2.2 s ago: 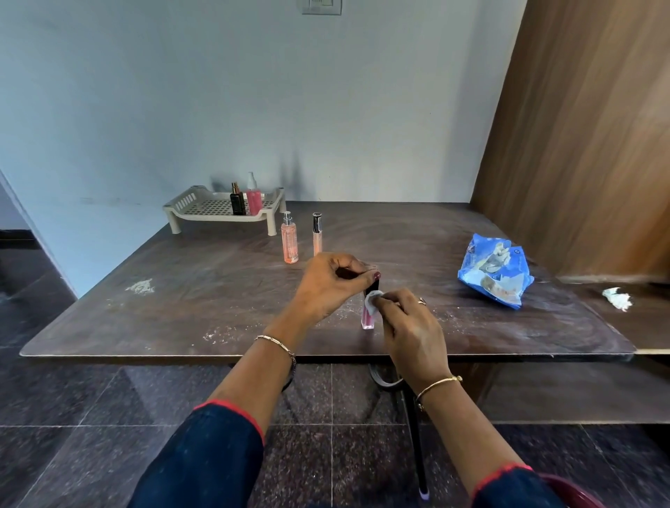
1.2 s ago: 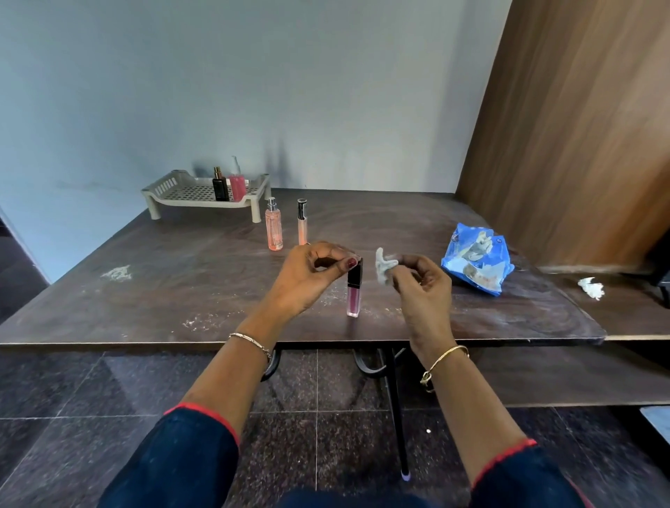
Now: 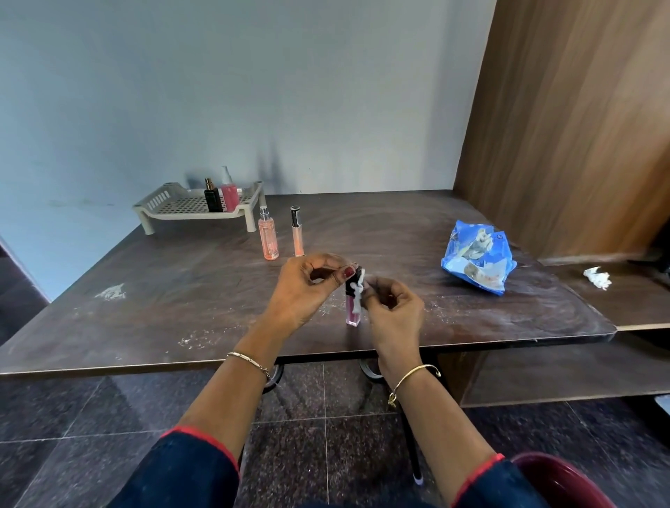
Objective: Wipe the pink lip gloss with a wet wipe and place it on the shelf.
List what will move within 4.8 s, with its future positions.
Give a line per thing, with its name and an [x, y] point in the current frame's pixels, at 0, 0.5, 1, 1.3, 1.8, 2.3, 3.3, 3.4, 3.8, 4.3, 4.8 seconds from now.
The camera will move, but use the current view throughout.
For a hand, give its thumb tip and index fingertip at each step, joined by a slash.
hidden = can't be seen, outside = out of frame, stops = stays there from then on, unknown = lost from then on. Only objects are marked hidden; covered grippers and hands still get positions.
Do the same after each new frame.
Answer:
small white wet wipe: [359, 288] [363, 282] [359, 327] [360, 310] [360, 314] [363, 307] [359, 302] [361, 282] [356, 325] [358, 318] [346, 287]
left hand: [352, 272]/[354, 265] [355, 272]/[357, 267] [357, 281]/[353, 272] [359, 277]/[357, 273] [360, 277]/[356, 274] [361, 276]/[356, 273] [357, 274]/[359, 275] [355, 276]/[358, 275] [357, 279]/[358, 272] [362, 307]/[360, 290] [352, 305]/[356, 295]
right hand: [361, 289]/[363, 280] [365, 282]/[367, 277] [365, 316]/[363, 312] [360, 302]/[363, 296] [356, 300]/[363, 299] [360, 297]/[367, 293] [361, 298]/[363, 292] [361, 287]/[366, 274] [359, 322]/[364, 319] [363, 314]/[362, 308] [356, 291]/[343, 274]

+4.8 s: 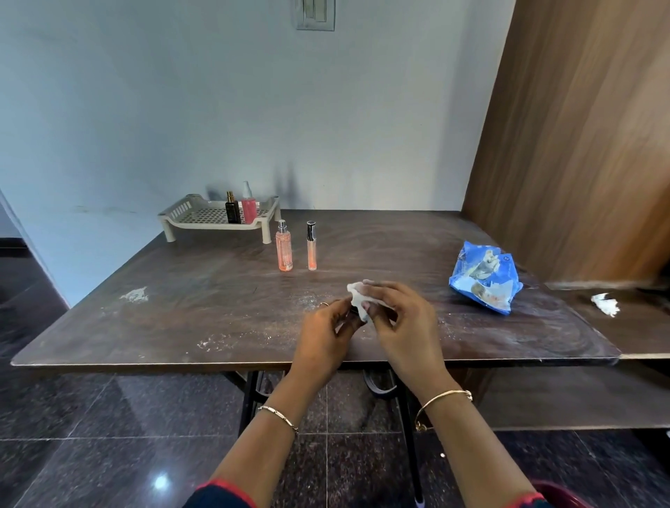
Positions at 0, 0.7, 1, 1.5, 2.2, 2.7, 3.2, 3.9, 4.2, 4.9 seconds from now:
pink lip gloss with black cap: [354, 311] [354, 309] [354, 308] [370, 298] [362, 295] [359, 291] [352, 285] [317, 295] [310, 286] [225, 220]
small white wet wipe: [359, 299] [389, 298] [383, 298] [410, 287] [350, 302] [351, 293] [344, 290] [349, 311] stops
left hand: [363, 316]/[367, 307] [367, 314]/[367, 294] [364, 312]/[360, 286] [365, 318]/[357, 291] [354, 313]/[344, 296] [348, 309]/[340, 298] [330, 304]/[335, 296] [303, 307]/[304, 306] [296, 300]/[297, 301] [235, 198]/[228, 193]
right hand: [368, 303]/[357, 287] [389, 297]/[394, 287] [382, 297]/[384, 286] [407, 287]/[414, 274] [360, 333]/[344, 302] [357, 313]/[350, 294] [359, 311]/[348, 289] [357, 304]/[350, 298] [344, 270]/[330, 248] [228, 188]/[233, 182]

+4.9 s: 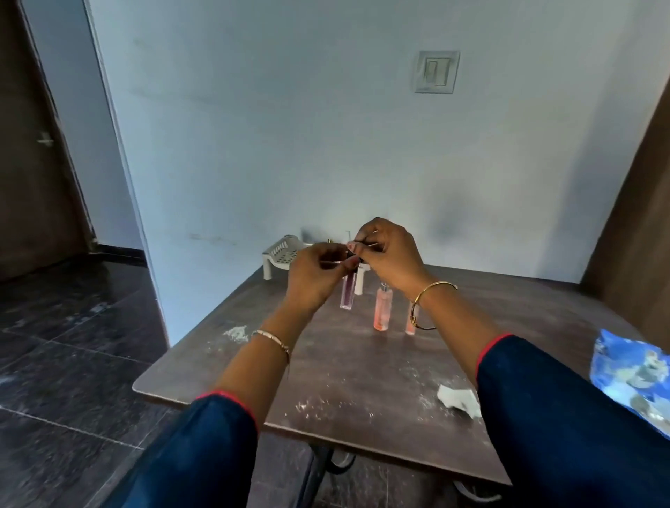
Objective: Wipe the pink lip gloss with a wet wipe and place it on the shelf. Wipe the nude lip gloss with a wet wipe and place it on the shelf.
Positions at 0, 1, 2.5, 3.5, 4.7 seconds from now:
pink lip gloss with black cap: [349, 281] [313, 249] [318, 251] stops
nude lip gloss with dark cap: [411, 314] [411, 314] [411, 314] [431, 323] [442, 372]
small white wet wipe: [459, 400] [459, 400] [459, 400] [459, 400] [475, 389]
left hand: [359, 257]/[349, 251] [314, 240]/[308, 235] [423, 266]/[415, 265] [450, 284]/[429, 287] [433, 328]/[455, 334]
right hand: [351, 247]/[358, 241] [351, 247]/[349, 247] [449, 280]/[447, 282] [450, 375]/[447, 363] [479, 385]/[476, 379]

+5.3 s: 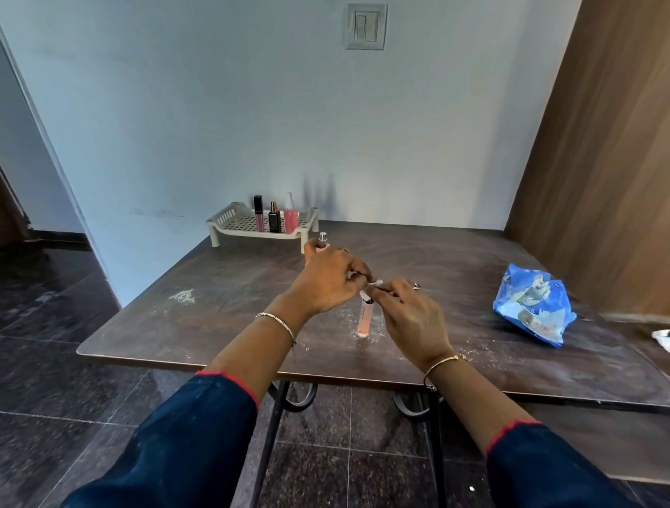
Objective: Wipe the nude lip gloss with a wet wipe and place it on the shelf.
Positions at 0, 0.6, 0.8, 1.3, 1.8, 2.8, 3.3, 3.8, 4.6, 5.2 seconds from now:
small white wet wipe: [368, 292] [355, 316] [357, 330] [363, 292] [357, 325] [358, 316] [382, 310] [369, 290] [367, 301] [365, 311]
left hand: [364, 269]/[375, 278] [354, 271]/[366, 273] [355, 272]/[368, 276] [347, 271]/[368, 279] [349, 270]/[368, 280] [350, 270]/[369, 279] [356, 275]/[367, 280] [361, 277]/[366, 278] [377, 277]/[364, 282] [376, 281]/[367, 283]
right hand: [387, 297]/[370, 285] [376, 324]/[360, 317] [384, 345]/[361, 335] [382, 307]/[365, 290] [379, 334]/[365, 328] [378, 328]/[365, 320] [393, 314]/[381, 315] [368, 300]/[376, 293] [361, 304]/[373, 298] [363, 314]/[375, 309]

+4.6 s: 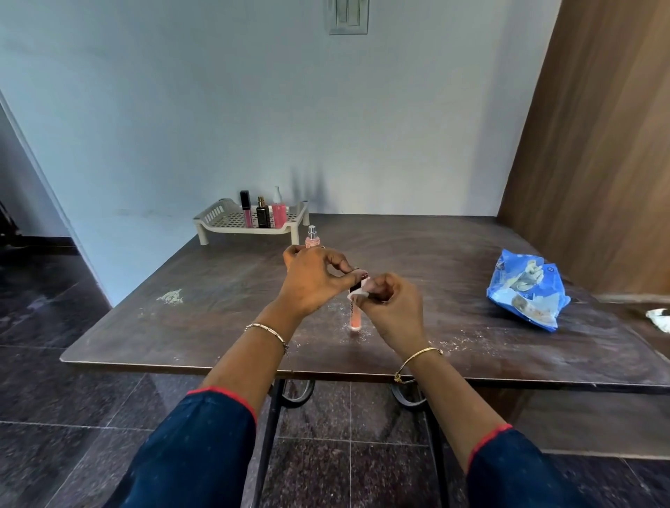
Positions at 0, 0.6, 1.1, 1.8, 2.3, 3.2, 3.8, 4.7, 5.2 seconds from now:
small white wet wipe: [358, 293] [357, 304] [357, 310] [359, 289] [353, 322] [358, 304] [357, 329] [354, 312] [353, 322]
left hand: [366, 269]/[353, 275] [366, 273]/[357, 276] [369, 278]/[366, 272] [359, 273]/[364, 269] [359, 278]/[357, 273] [353, 284]/[354, 280] [363, 281]/[354, 286] stops
right hand: [351, 298]/[363, 291] [354, 308]/[366, 301] [354, 314]/[367, 309] [357, 290]/[366, 282] [352, 319]/[364, 313] [362, 302]/[369, 300] [356, 325]/[365, 322] [353, 313]/[365, 306] [352, 320]/[363, 321]

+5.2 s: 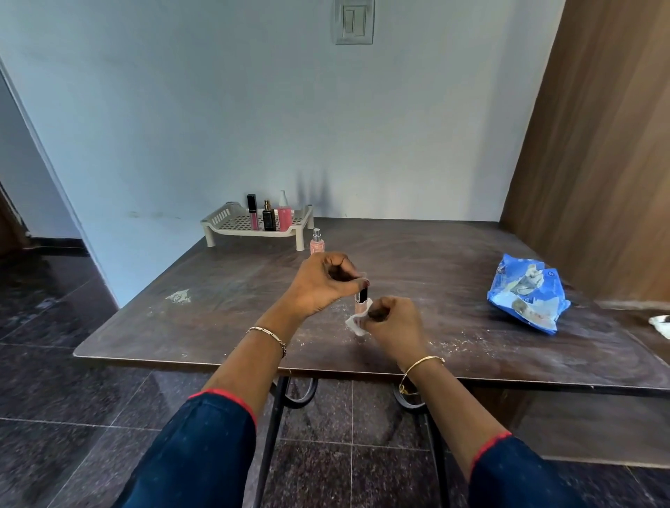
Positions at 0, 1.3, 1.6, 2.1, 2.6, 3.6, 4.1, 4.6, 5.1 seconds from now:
nude lip gloss with dark cap: [360, 307] [347, 298] [333, 303] [336, 306] [343, 301] [356, 314] [348, 318] [353, 314] [346, 314]
small white wet wipe: [356, 322] [358, 324] [352, 329] [362, 324] [354, 316] [352, 292] [356, 284] [363, 279] [339, 352]
left hand: [365, 285]/[359, 281] [356, 318]/[355, 307] [349, 314]/[347, 318] [347, 316]/[352, 306] [351, 312]/[360, 302] [358, 320]/[374, 321] [346, 315]/[366, 309] [349, 320]/[365, 313] [344, 316]/[352, 311]
right hand: [354, 320]/[366, 321] [351, 326]/[363, 332] [358, 332]/[359, 332] [358, 324]/[358, 321] [363, 319]/[359, 316] [367, 310]/[355, 284] [372, 302]/[359, 279] [376, 288]/[365, 273] [356, 359]/[344, 347]

